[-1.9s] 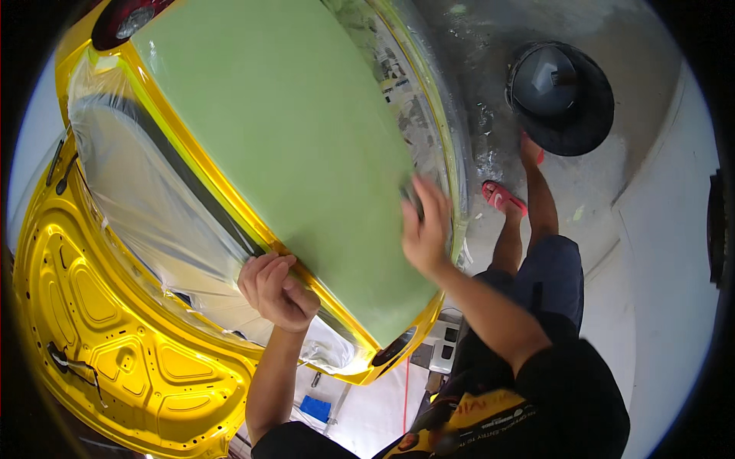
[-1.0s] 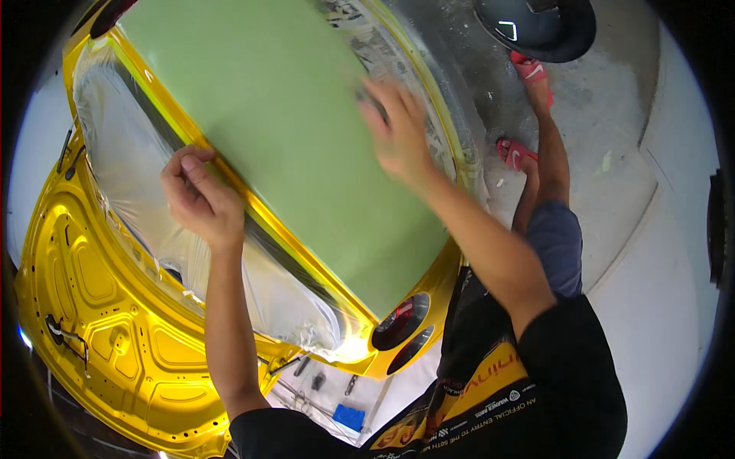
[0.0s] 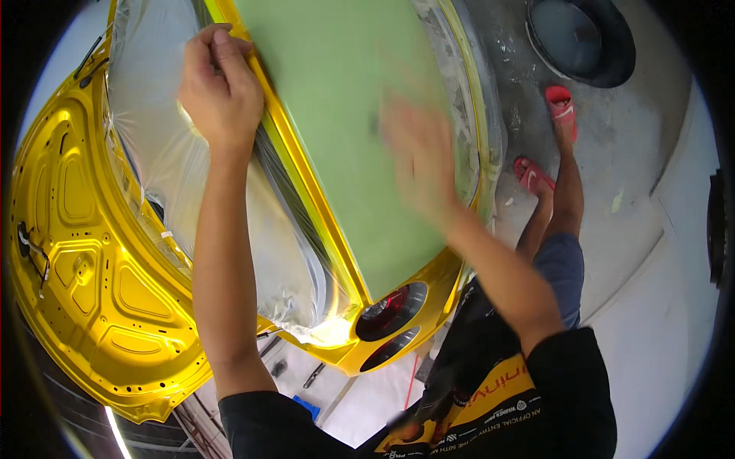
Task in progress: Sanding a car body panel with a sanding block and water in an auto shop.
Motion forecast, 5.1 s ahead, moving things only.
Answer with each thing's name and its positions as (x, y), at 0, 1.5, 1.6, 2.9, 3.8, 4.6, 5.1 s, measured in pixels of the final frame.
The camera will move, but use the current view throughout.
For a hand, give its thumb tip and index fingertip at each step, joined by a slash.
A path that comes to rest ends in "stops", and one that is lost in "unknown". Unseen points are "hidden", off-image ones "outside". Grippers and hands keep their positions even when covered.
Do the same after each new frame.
dark sanding block with grey sandpaper: (385, 129) (323, 21) (369, 196) (354, 116) (316, 133) (333, 134) outside
left hand: (227, 29)/(231, 27) (248, 17)/(243, 11) (252, 22)/(248, 21) (233, 12)/(234, 12) (218, 20)/(220, 19) (243, 58)/(237, 53) (279, 68)/(259, 51)
right hand: (393, 139)/(385, 113) (328, 61)/(312, 33) (374, 190)/(360, 165) (372, 146)/(349, 125) (345, 162)/(317, 154) (343, 123)/(313, 104) outside

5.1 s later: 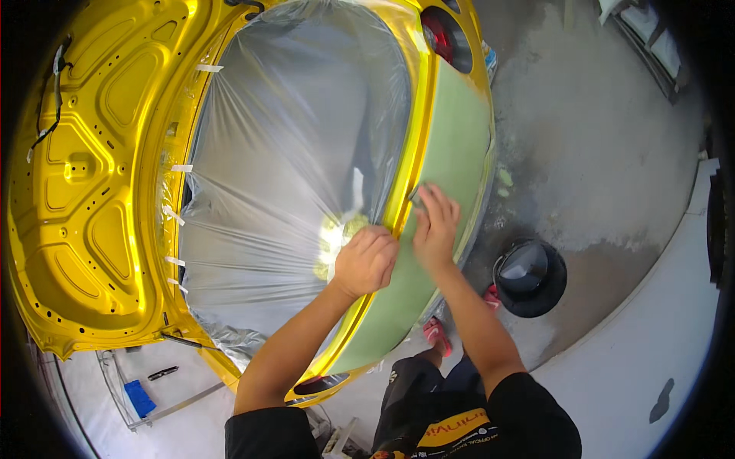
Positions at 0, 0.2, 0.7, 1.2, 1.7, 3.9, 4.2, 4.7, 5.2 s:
dark sanding block with grey sandpaper: (418, 197) (454, 71) (439, 121) (457, 90) (449, 114) (533, 277) (554, 303) (562, 323) (548, 325)
left hand: (392, 252)/(396, 243) (402, 254)/(405, 243) (397, 258)/(399, 248) (400, 256)/(405, 245) (400, 247)/(405, 239) (370, 239)/(376, 224) (392, 232)/(400, 219) (374, 238)/(376, 233) (418, 149)/(420, 135)
right hand: (422, 195)/(427, 173) (450, 90)/(452, 74) (442, 109)/(443, 92) (449, 101)/(448, 85) (446, 130)/(444, 107) (528, 289)/(525, 277) (554, 305)/(556, 297) (562, 315)/(570, 307) (551, 318)/(559, 309)

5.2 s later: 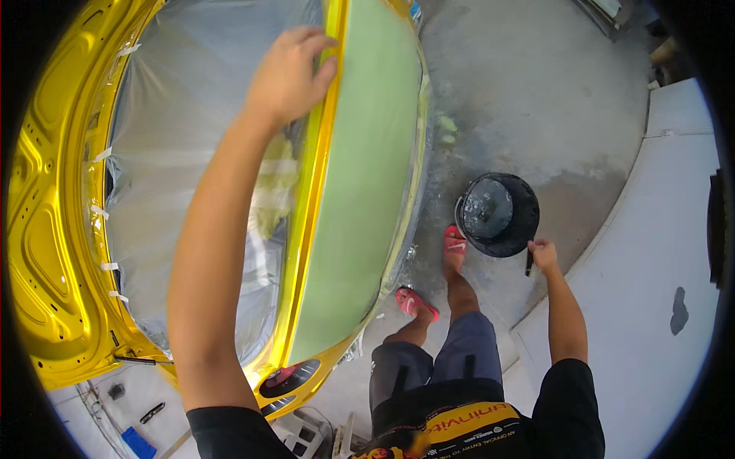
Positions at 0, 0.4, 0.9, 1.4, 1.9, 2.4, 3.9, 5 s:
dark sanding block with grey sandpaper: (529, 259) (530, 241) (534, 254) (536, 239) (453, 113) (406, 22) (366, 61) (392, 7)
left hand: (329, 57)/(331, 45) (348, 12)/outside outside outside outside outside outside outside
right hand: (531, 251)/(536, 239) (529, 241)/(532, 230) (533, 247)/(538, 240) (535, 237)/(538, 232) (452, 121)/(454, 113) (399, 39)/(405, 29) (365, 52)/(368, 35) (379, 9)/(387, 5)

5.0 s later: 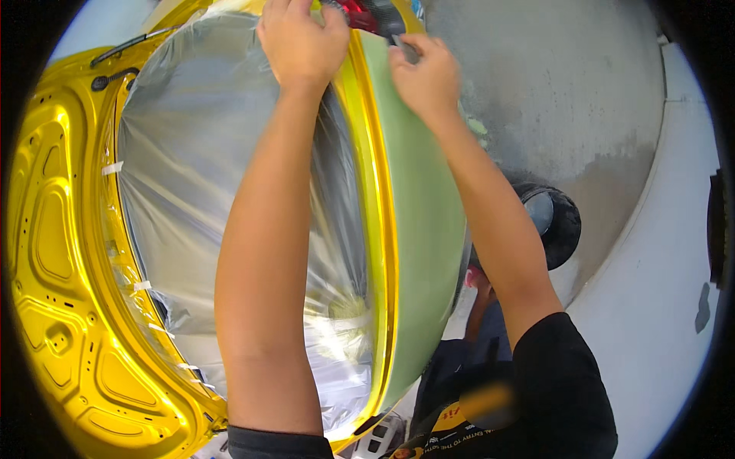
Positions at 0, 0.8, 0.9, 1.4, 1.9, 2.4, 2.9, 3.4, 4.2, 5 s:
dark sanding block with grey sandpaper: (405, 49) (429, 53) (385, 80) (425, 235) (430, 251) (439, 165) (406, 81) (349, 83) (429, 164) (451, 239)
left hand: (323, 15)/outside (308, 12)/outside (297, 18)/outside (293, 22)/(297, 2) (288, 26)/(293, 8) (296, 27)/(299, 9) (297, 24)/(299, 7) (292, 28)/(296, 11) (284, 21)/(288, 11) (281, 19)/(284, 10)
right hand: (390, 57)/(397, 47) (407, 58)/(418, 51) (393, 78)/(402, 70) (418, 219)/(431, 198) (420, 237)/(431, 218) (434, 142)/(441, 133) (412, 80)/(420, 75) (370, 77)/(375, 68) (426, 141)/(436, 133) (441, 222)/(452, 204)

